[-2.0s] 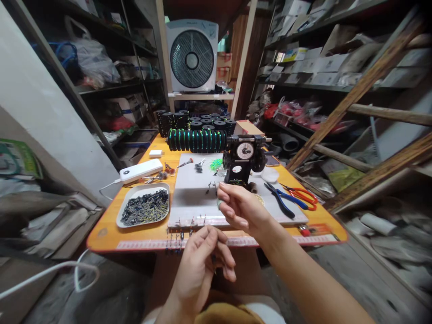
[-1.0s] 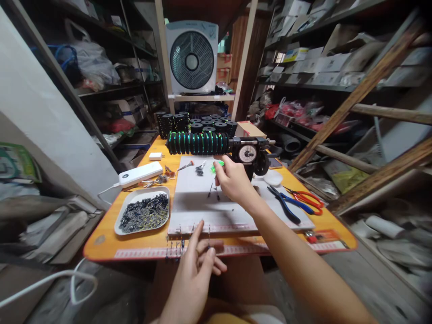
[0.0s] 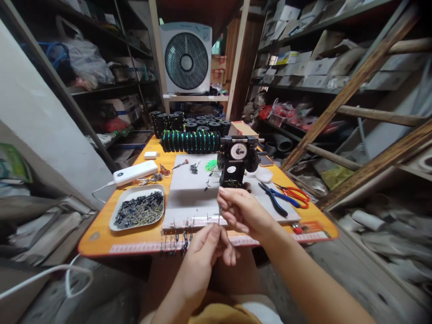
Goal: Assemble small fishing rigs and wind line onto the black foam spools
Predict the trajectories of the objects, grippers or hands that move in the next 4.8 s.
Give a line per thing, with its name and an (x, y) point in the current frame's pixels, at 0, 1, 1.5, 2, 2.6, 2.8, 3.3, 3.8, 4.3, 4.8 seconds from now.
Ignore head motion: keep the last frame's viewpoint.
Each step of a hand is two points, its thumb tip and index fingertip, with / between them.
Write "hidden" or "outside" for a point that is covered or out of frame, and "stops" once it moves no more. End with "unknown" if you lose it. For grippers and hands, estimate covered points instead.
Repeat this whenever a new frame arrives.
fishing rig with black beads: (219, 225) (217, 277) (219, 224) (219, 218) (209, 263) (208, 272) (204, 279) (207, 279) (207, 279) (210, 256)
left hand: (219, 224)/(227, 244) (215, 258)/(229, 286) (215, 229)/(222, 214) (220, 210)/(229, 220) (214, 235)/(225, 252) (215, 243)/(224, 258) (210, 250)/(219, 272) (211, 253)/(219, 275) (212, 257)/(219, 278) (213, 248)/(215, 245)
right hand: (220, 188)/(225, 208) (220, 190)/(226, 209) (219, 191)/(210, 205) (219, 186)/(215, 201) (220, 183)/(228, 201) (219, 184)/(226, 202) (217, 186)/(223, 203) (218, 186)/(225, 204) (219, 185)/(225, 203) (216, 187)/(217, 203)

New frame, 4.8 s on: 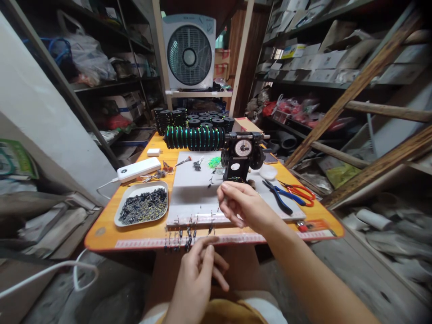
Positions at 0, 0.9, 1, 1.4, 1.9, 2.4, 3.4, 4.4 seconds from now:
fishing rig with black beads: (215, 252) (230, 264) (225, 260) (222, 262) (222, 263) (213, 239) hidden (208, 228)
fishing rig with black beads: hidden hidden hidden (210, 184) (210, 184) (210, 183) (229, 211) (224, 238)
left hand: (217, 245)/(218, 241) (226, 226)/(230, 241) (226, 230)/(231, 245) (221, 234)/(230, 251) (221, 236)/(229, 253) (220, 231)/(225, 245) (233, 213)/(241, 227) (223, 230)/(249, 248)
right hand: (221, 184)/(221, 199) (227, 181)/(233, 193) (226, 181)/(232, 193) (224, 183)/(229, 195) (225, 183)/(230, 195) (222, 173)/(215, 173) (233, 178)/(234, 195) (231, 183)/(235, 198)

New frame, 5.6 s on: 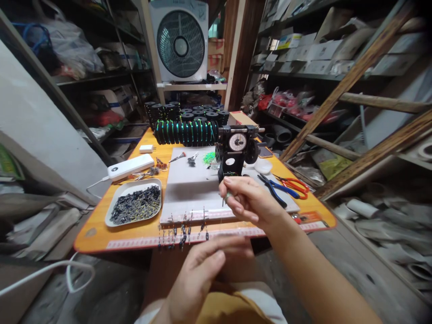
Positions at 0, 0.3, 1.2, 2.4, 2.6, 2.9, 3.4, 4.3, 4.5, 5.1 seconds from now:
fishing rig with black beads: (207, 235) (213, 213) (213, 234) (206, 240) (206, 241) (207, 242) (206, 241) (219, 236) (213, 239) (210, 257)
left hand: (223, 247)/(242, 239) (214, 189)/(225, 187) (218, 212)/(230, 233) (208, 243)/(222, 265) (209, 246)/(225, 262) (208, 246)/(226, 267) (196, 226)/(211, 213) (221, 194)/(219, 207) (218, 210)/(217, 223) (213, 227)/(220, 241)
right hand: (224, 179)/(222, 195) (219, 179)/(209, 190) (219, 159)/(231, 177) (218, 164)/(228, 181) (219, 163)/(229, 181) (220, 163)/(229, 181) (223, 159)/(229, 177) (219, 162)/(227, 180) (217, 166)/(227, 182) (219, 167)/(227, 183)

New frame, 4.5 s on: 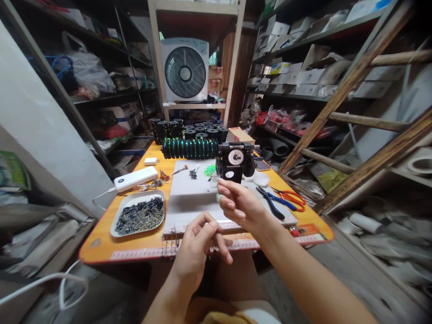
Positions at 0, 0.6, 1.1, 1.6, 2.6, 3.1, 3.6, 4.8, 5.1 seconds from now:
fishing rig with black beads: (215, 248) (212, 264) (209, 254) (208, 250) (208, 246) (207, 242) (205, 236) stops
fishing rig with black beads: hidden hidden hidden (208, 190) (208, 190) (208, 190) (208, 190) (219, 211) (221, 212)
left hand: (219, 220)/(218, 232) (214, 236)/(221, 249) (213, 244)/(215, 253) (211, 246)/(210, 257) (211, 247)/(211, 258) (208, 248)/(221, 253) (218, 247)/(224, 235) (205, 238)/(206, 226) (225, 211)/(232, 213)
right hand: (218, 179)/(226, 194) (219, 180)/(226, 194) (220, 192)/(213, 203) (211, 244)/(211, 249) (210, 242)/(211, 245) (221, 229)/(214, 230) (230, 190)/(225, 184) (218, 179)/(216, 193) (223, 187)/(223, 204)

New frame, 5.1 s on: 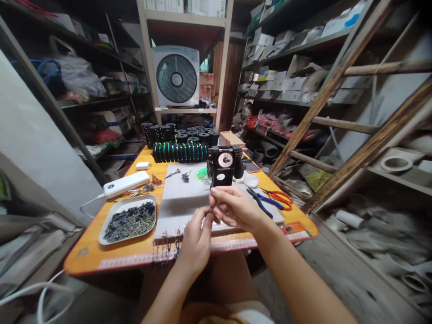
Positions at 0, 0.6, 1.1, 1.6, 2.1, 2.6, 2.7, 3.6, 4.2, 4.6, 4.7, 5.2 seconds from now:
fishing rig with black beads: (211, 214) (207, 262) (207, 270) (206, 239) (209, 222) (208, 244) (207, 250) (201, 265) (205, 266) (205, 260) (206, 262) (204, 264)
left hand: (214, 213)/(221, 214) (208, 249)/(230, 263) (210, 253)/(231, 268) (207, 210)/(214, 202) (215, 203)/(219, 213) (211, 220)/(219, 235) (210, 230)/(219, 244) (203, 247)/(213, 265) (207, 252)/(219, 263) (207, 267)/(215, 261) (206, 268)/(212, 267) (203, 274)/(205, 275)
right hand: (211, 189)/(212, 206) (212, 193)/(217, 207) (213, 192)/(217, 207) (213, 191)/(205, 202) (211, 190)/(201, 197) (212, 181)/(220, 197) (213, 181)/(220, 197) (212, 184)/(216, 199) (213, 186)/(213, 200) (207, 250)/(207, 253) (207, 252)/(207, 254) (206, 248)/(206, 253)

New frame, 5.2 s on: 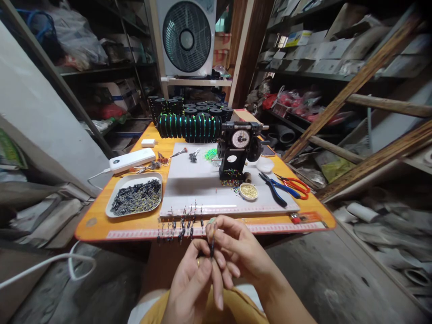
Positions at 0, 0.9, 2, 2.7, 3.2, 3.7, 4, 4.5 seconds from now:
fishing rig with black beads: (212, 249) (223, 235) (215, 245) (217, 234) (218, 231) (216, 219) (216, 219) hidden
left hand: (210, 258)/(211, 258) (203, 204)/(213, 200) (227, 212)/(235, 227) (221, 217)/(235, 217) (219, 234)/(233, 235) (192, 206)/(201, 204) (161, 112)/(168, 109) (194, 104)/(194, 118)
right hand: (214, 232)/(213, 237) (223, 228)/(222, 232) (226, 155)/(237, 174) (227, 165)/(224, 177) (238, 142)/(229, 142) (205, 106)/(205, 121) (205, 106)/(205, 120) (205, 100)/(208, 117)

